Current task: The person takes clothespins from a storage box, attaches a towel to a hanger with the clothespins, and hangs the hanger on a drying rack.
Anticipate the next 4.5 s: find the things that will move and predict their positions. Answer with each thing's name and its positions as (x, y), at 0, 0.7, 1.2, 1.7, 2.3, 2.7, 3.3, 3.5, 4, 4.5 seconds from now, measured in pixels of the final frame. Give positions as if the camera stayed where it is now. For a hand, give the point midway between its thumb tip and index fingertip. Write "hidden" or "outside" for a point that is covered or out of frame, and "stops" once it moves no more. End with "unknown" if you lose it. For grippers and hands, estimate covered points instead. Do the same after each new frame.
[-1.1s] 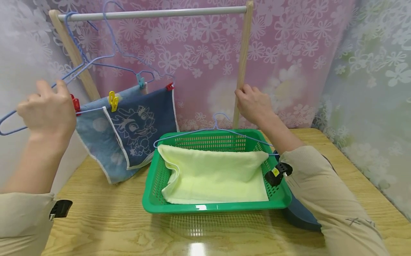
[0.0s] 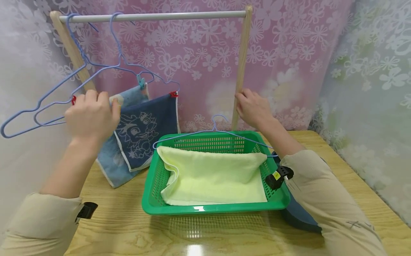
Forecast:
blue wire hanger: (215, 131) (215, 131) (215, 131) (215, 132) (215, 132) (215, 132) (215, 123) (215, 120) (210, 118) (203, 120)
left hand: (115, 99) (178, 120) (194, 128) (198, 137) (195, 137) (193, 140) (193, 130) (192, 128) (183, 130) (173, 133)
right hand: (240, 101) (253, 118) (270, 156) (273, 173) (275, 176) stops

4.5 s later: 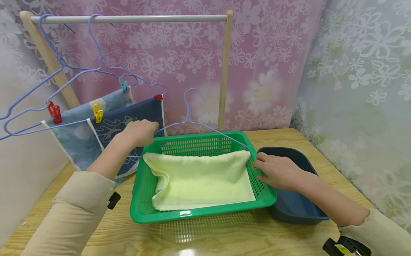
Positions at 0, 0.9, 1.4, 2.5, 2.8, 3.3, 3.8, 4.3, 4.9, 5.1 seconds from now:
blue wire hanger: (189, 122) (188, 125) (189, 123) (189, 112) (184, 101) (184, 92) (178, 88) (182, 93) stops
pale yellow towel: (201, 180) (202, 182) (201, 182) (201, 173) (201, 163) (198, 150) (197, 146) (196, 151) stops
left hand: (159, 136) (152, 133) (148, 127) (143, 123) (141, 122) (137, 115) (132, 115) stops
right hand: (260, 174) (260, 174) (260, 173) (259, 172) (258, 170) (260, 168) (268, 156) (284, 151) (284, 157) (284, 159)

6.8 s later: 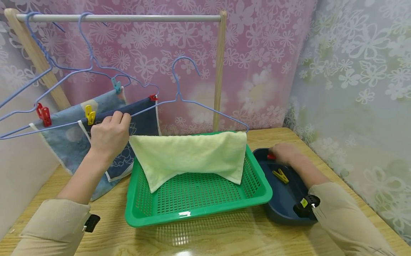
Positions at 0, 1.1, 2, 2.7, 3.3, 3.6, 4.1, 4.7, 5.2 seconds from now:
blue wire hanger: (179, 100) (181, 99) (181, 100) (176, 96) (177, 95) (179, 95) (182, 97) (185, 97) (186, 97)
pale yellow towel: (191, 155) (191, 155) (192, 155) (191, 153) (191, 152) (190, 153) (191, 155) (187, 158) (183, 160)
red clothespin: (271, 156) (267, 134) (260, 125) (255, 120) (219, 115) (204, 116) (172, 132) (158, 131) hidden
right hand: (278, 159) (272, 136) (264, 126) (255, 125) (224, 120) (208, 121) (174, 134) (158, 133) (150, 133)

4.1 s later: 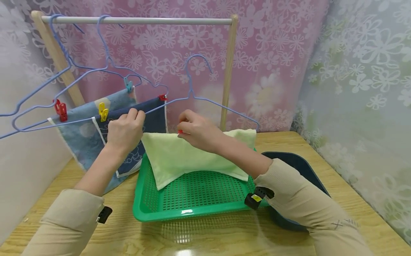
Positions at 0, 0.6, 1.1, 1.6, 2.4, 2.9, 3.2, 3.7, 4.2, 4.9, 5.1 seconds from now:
pale yellow towel: (198, 154) (194, 157) (191, 159) (190, 160) (195, 158) (198, 154) stops
red clothespin: (181, 132) (168, 130) hidden hidden (158, 133) stops
right hand: (183, 133) (167, 131) (159, 132) (158, 135) (161, 134) (188, 133) (214, 125) (249, 129) (273, 142) (285, 151) (285, 153)

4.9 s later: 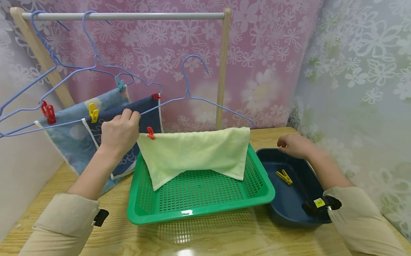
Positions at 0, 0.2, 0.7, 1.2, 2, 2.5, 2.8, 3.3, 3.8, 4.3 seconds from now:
yellow clothespin: (284, 177) (284, 177) (284, 177) (284, 177) (292, 181) (294, 178) (289, 169) (287, 150) (280, 134) (275, 126)
right hand: (281, 148) (282, 150) (284, 158) (279, 165) (282, 170) (283, 169) (285, 165) (284, 151) (280, 135) (276, 128)

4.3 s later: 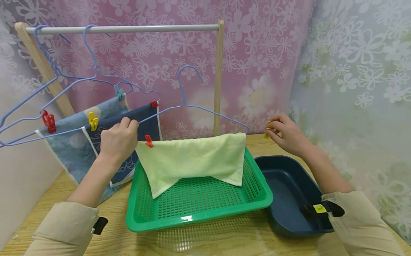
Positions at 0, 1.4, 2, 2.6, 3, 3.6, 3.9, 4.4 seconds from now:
blue wire hanger: (184, 105) (185, 105) (185, 107) (179, 106) (178, 105) (174, 100) (160, 86) hidden
pale yellow towel: (192, 159) (193, 159) (192, 158) (189, 158) (189, 157) (185, 157) (174, 147) hidden
red clothespin: (149, 141) (149, 141) (149, 141) (149, 141) (149, 141) (137, 138) (124, 131) hidden
yellow clothespin: (268, 130) (243, 131) (237, 135) (236, 135) (236, 131) (230, 129) (221, 113) hidden
left hand: (138, 127) (139, 127) (138, 126) (133, 126) (133, 127) (123, 123) (106, 114) unknown
right hand: (271, 132) (249, 131) (245, 137) (239, 137) (239, 136) (251, 121) (258, 114) unknown

